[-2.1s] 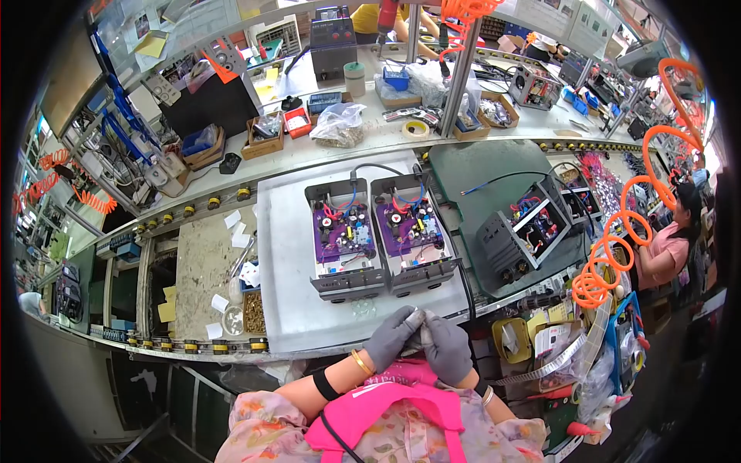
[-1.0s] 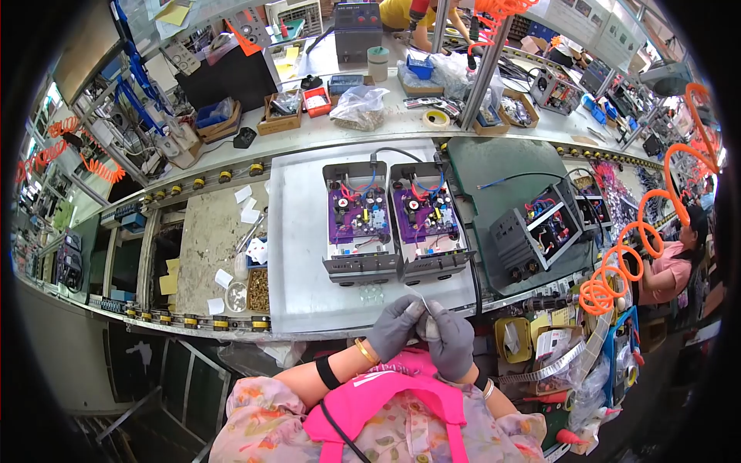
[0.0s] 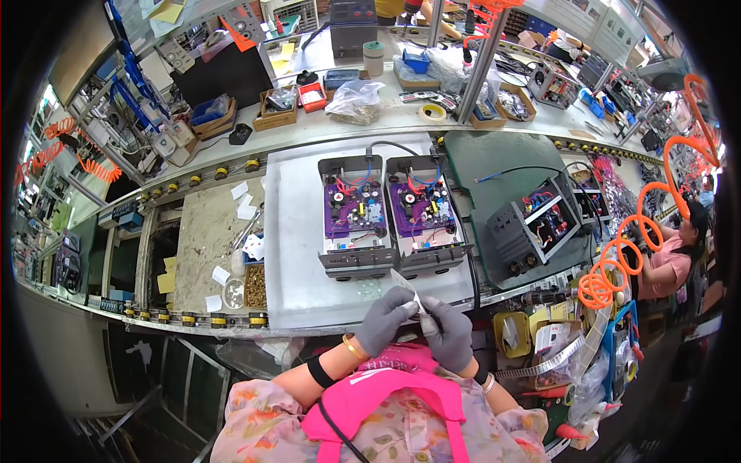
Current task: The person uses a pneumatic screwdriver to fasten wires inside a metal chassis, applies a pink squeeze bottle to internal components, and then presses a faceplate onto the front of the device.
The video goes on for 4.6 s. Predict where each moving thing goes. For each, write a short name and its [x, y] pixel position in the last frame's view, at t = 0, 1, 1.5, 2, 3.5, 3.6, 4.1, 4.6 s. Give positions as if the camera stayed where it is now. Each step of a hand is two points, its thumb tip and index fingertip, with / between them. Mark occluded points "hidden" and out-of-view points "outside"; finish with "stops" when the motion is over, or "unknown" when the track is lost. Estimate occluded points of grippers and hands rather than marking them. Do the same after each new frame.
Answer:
white and red faceplate sticker: [419, 308] [424, 290] [436, 291] [432, 266] [435, 261] stops
white sticker backing paper: [402, 281] [367, 310] [406, 324] [406, 302] [411, 293] [411, 293] [410, 290] hidden
left hand: [411, 306]/[417, 302] [447, 323]/[437, 312] [411, 302]/[411, 301] [408, 278]/[408, 275] [413, 271]/[409, 273] [412, 271]/[409, 273] [411, 269]/[406, 271] [414, 264]/[405, 270]
right hand: [427, 317]/[427, 302] [456, 310]/[453, 300] [472, 280]/[468, 273] [468, 260]/[466, 258] [467, 257]/[467, 256] stops

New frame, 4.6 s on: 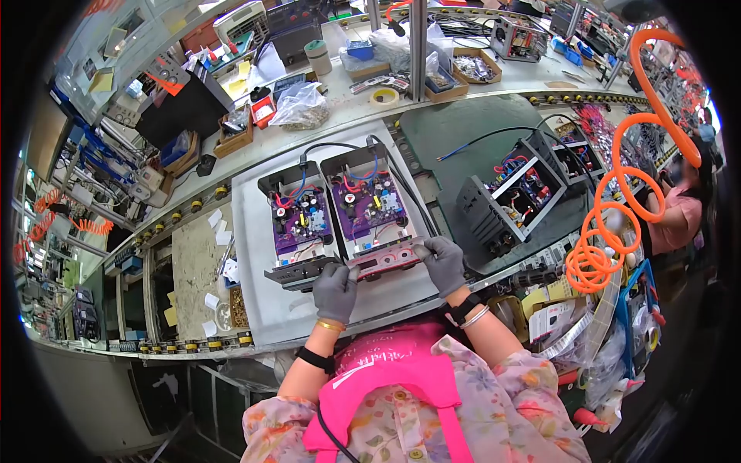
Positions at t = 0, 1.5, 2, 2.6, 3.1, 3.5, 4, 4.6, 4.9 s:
white and red faceplate sticker: hidden hidden hidden hidden [541, 324] [544, 324] [468, 323] [289, 333] [262, 327]
white sticker backing paper: hidden hidden hidden hidden [343, 315] [346, 320] [361, 325] hidden hidden
left hand: [357, 269]/[349, 276] [357, 271]/[349, 275] [356, 270]/[345, 275] [374, 303]/[364, 301] [407, 323]/[398, 319] [408, 325]/[399, 324] [429, 327]/[430, 329] [272, 330]/[288, 335] [256, 327]/[272, 328]
right hand: [417, 248]/[424, 246] [414, 251]/[428, 250] [416, 248]/[429, 248] [427, 272]/[430, 261] [546, 314]/[555, 306] [561, 312]/[561, 305] [494, 316]/[496, 311] [296, 346]/[286, 326] [271, 349]/[261, 329]

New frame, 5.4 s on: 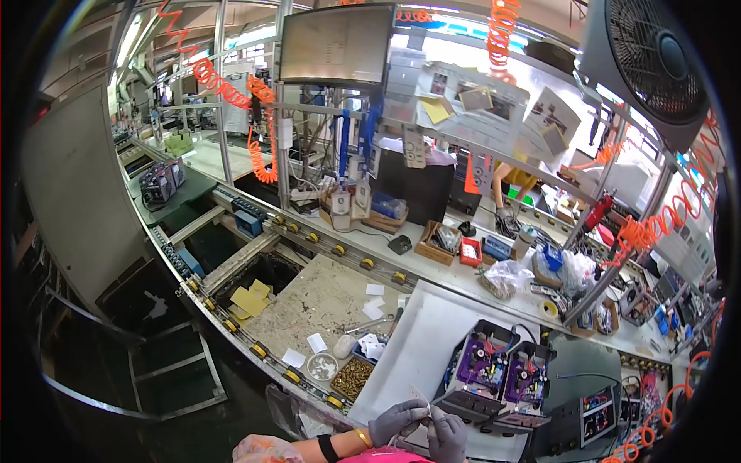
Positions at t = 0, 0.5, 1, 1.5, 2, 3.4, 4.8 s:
white and red faceplate sticker: [521, 420] [521, 420] [521, 420] [521, 420] [520, 420] [530, 407] [530, 407]
white and red faceplate sticker: [427, 412] [411, 394] [409, 387] [412, 407] [454, 433] [470, 408] [471, 407]
white sticker backing paper: hidden [374, 416] [374, 420] [374, 424] [416, 445] [437, 427] [437, 424]
left hand: [425, 409]/[431, 412] [384, 389]/[393, 384] [385, 387]/[382, 376] [391, 400]/[394, 395] [435, 422]/[435, 426] [454, 400]/[454, 400] [456, 397]/[454, 400]
right hand: [435, 427]/[436, 411] [438, 402]/[432, 397] [439, 393]/[434, 390] [470, 427]/[468, 422] [500, 428]/[504, 425] [492, 415]/[490, 414] [493, 414]/[491, 414]

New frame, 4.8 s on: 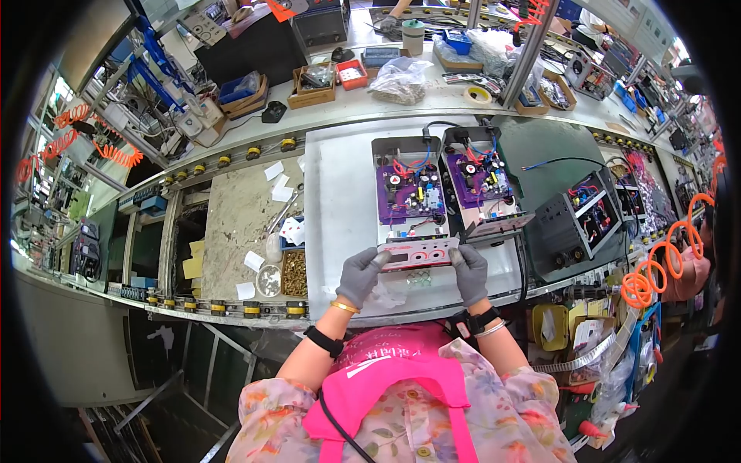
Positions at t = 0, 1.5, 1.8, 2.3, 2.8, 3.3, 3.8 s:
white sticker backing paper: [383, 296] [337, 313] [235, 323] hidden hidden hidden hidden
left hand: [386, 254]/[390, 256] [337, 266]/[340, 263] [218, 329]/[221, 318] [284, 338]/[288, 327] [266, 348]/[271, 337] [261, 285]/[271, 282] [476, 247]/[487, 257]
right hand: [450, 253]/[449, 252] [454, 264]/[461, 265] [455, 278]/[456, 292] [453, 280]/[458, 291] [478, 286]/[481, 296] [574, 308]/[569, 309] [614, 356]/[615, 352]

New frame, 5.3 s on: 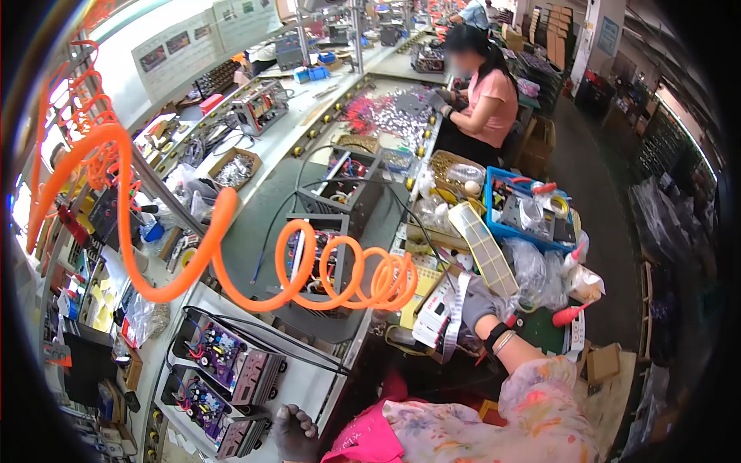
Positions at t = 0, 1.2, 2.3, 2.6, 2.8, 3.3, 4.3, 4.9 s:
white and red faceplate sticker: [250, 377] [250, 377] [250, 377] [250, 377] [250, 377] [250, 377] [221, 363] [221, 355]
left hand: [282, 409]/[292, 410] [269, 427]/[280, 429] [277, 402]/[276, 403] [273, 386]/[272, 388] [275, 377]/[273, 377] [273, 379]/[270, 382] [243, 414]/[248, 417] [241, 412]/[244, 411]
right hand: [464, 309]/[467, 305] [474, 294]/[478, 287] [277, 437]/[266, 427] [298, 426]/[292, 415] [307, 422]/[300, 412] [326, 417]/[320, 407] [221, 376]/[207, 371] [211, 371]/[205, 368]

